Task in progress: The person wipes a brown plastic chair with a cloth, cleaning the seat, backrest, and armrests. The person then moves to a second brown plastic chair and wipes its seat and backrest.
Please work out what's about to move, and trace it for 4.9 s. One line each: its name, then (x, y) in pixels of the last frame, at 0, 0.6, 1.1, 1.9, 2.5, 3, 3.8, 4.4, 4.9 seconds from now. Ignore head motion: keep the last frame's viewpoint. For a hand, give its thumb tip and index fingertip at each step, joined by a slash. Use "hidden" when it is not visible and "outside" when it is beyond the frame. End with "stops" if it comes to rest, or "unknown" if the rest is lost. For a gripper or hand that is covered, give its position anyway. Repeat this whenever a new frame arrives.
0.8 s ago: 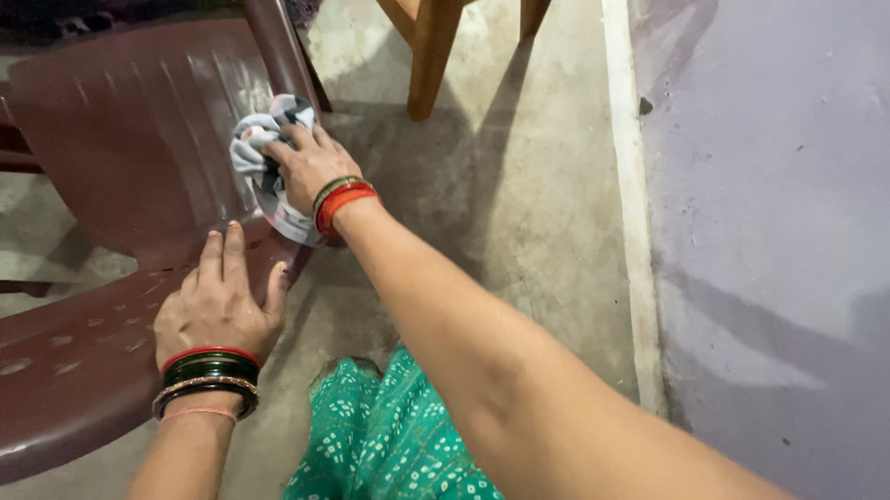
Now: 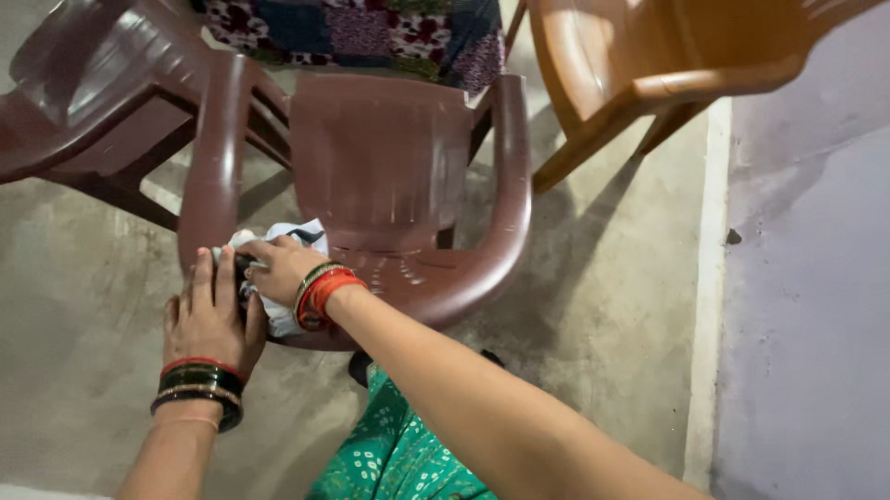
grey patterned cloth: (282, 271) (211, 203) (190, 125) (232, 146) (274, 126) (279, 143) (315, 199) (328, 172) (335, 163)
left hand: (256, 297)/(223, 247) (223, 264)/(167, 224) (220, 222)/(157, 175) (236, 243)/(202, 193) (269, 225)/(232, 184) (285, 219)/(244, 187) (291, 227)/(269, 188) (303, 233)/(291, 195) (318, 218)/(302, 188)
right hand: (246, 273)/(237, 242) (215, 255)/(185, 227) (203, 196)/(173, 162) (227, 211)/(211, 164) (295, 195)/(267, 146) (283, 193)/(267, 155) (306, 243)/(295, 210) (312, 219)/(309, 176) (323, 204)/(318, 167)

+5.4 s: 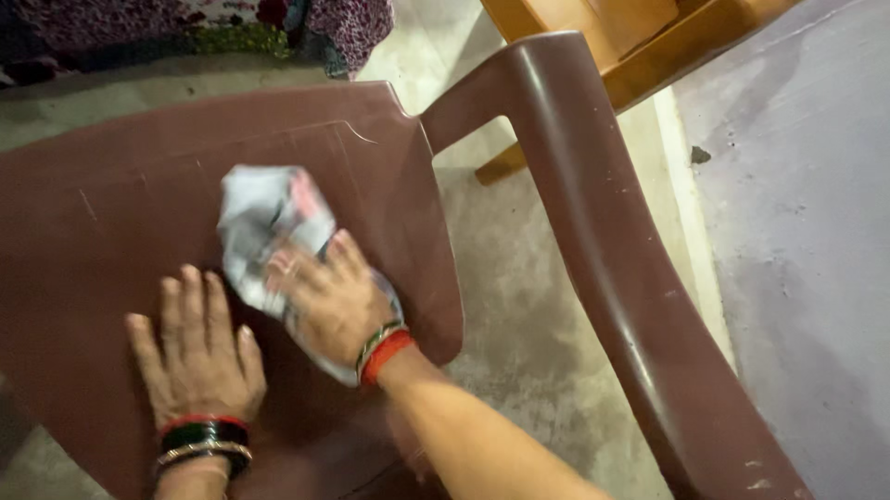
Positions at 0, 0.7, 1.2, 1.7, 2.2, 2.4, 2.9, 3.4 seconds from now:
grey patterned cloth: (289, 250) (172, 135) (148, 112) (187, 121) (242, 110) (259, 147) (132, 185) (176, 199)
left hand: (247, 330)/(210, 276) (184, 238)/(134, 193) (184, 227)/(130, 183) (213, 234)/(177, 189) (233, 251)/(183, 193) (232, 254)/(187, 189) (233, 310)/(178, 273) (222, 305)/(162, 274)
right hand: (295, 315)/(266, 270) (175, 202)/(143, 148) (159, 176)/(121, 129) (199, 188)/(166, 142) (237, 158)/(215, 111) (240, 202)/(228, 147) (184, 255)/(129, 219) (198, 253)/(160, 217)

